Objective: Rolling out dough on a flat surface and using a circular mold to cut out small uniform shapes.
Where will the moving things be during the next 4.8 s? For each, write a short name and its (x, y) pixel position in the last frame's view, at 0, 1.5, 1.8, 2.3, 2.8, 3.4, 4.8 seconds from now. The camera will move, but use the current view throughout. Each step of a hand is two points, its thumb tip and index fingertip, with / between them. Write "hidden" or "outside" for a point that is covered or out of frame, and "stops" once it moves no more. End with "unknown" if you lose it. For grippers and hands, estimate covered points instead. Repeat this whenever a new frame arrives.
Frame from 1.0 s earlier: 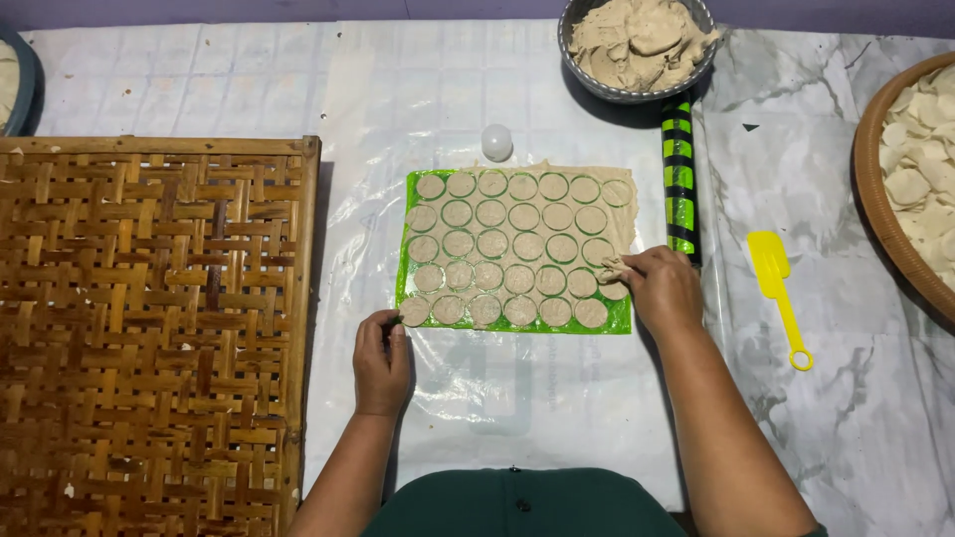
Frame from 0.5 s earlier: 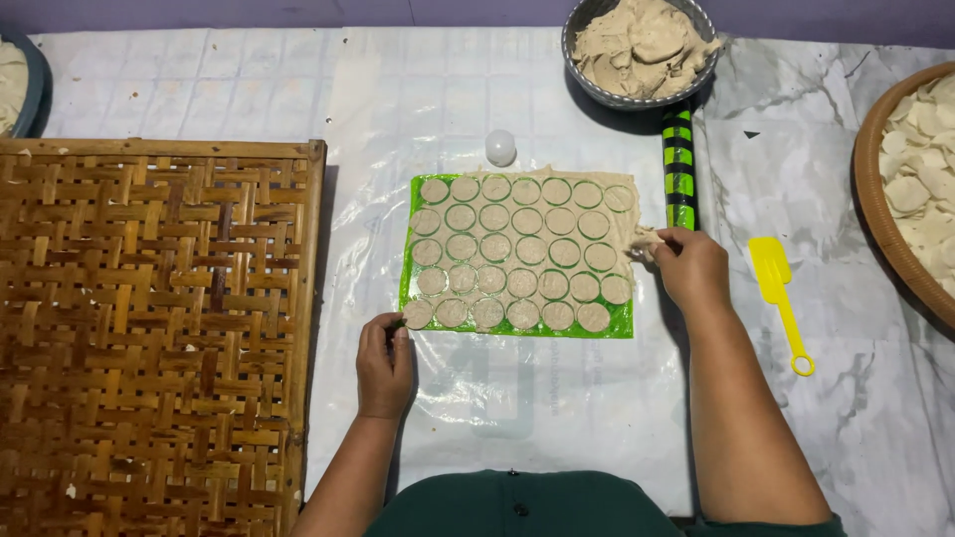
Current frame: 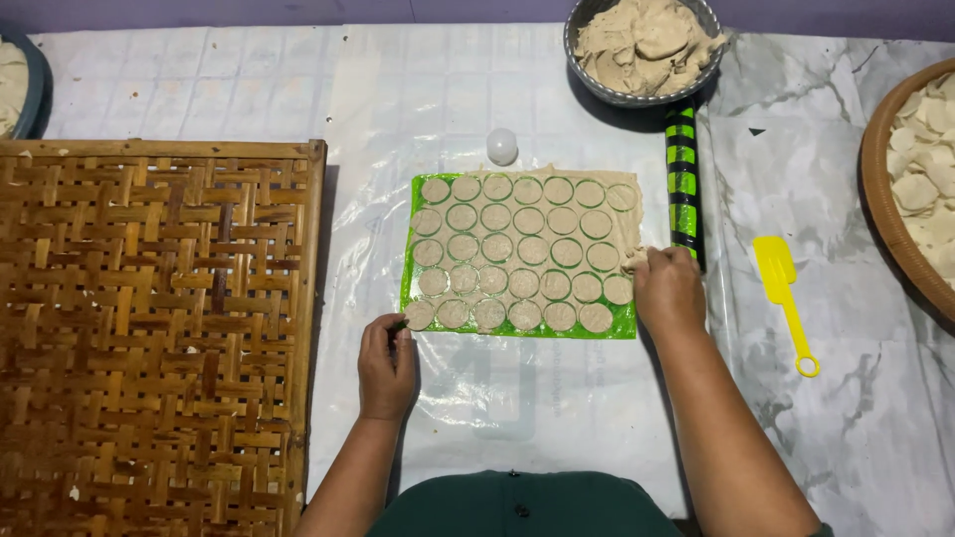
excess dough trimmings: (634, 260) (627, 238) (627, 231) (636, 224) (666, 193) (626, 171) (549, 159)
right hand: (639, 265)/(649, 251) (641, 251)/(634, 225) (636, 235)/(637, 221) (625, 233)/(641, 217) (676, 196)/(684, 188) (627, 177)/(646, 157) (549, 173)/(568, 157)

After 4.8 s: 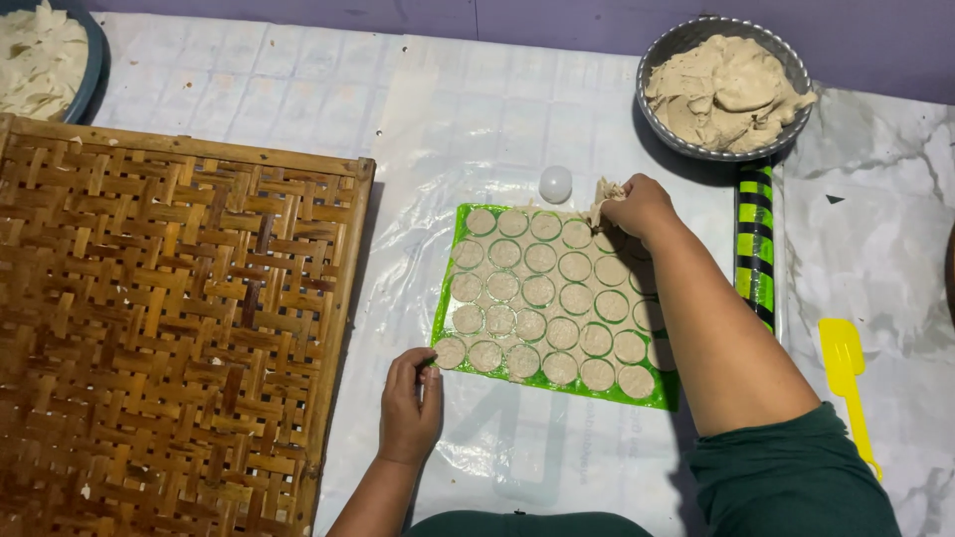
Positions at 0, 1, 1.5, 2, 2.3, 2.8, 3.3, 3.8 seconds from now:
excess dough trimmings: (606, 198) (538, 113) (575, 159) stops
yellow plastic spatula: (849, 388) (849, 388) (849, 388) (849, 388) (845, 371) (860, 399) (706, 428) (704, 415)
right hand: (603, 211)/(625, 195) (540, 122)/(549, 109) (602, 171)/(599, 155) (697, 235)/(700, 237) (847, 391)/(878, 389) (834, 443)/(856, 428) (712, 467)/(704, 430) (709, 452)/(699, 415)

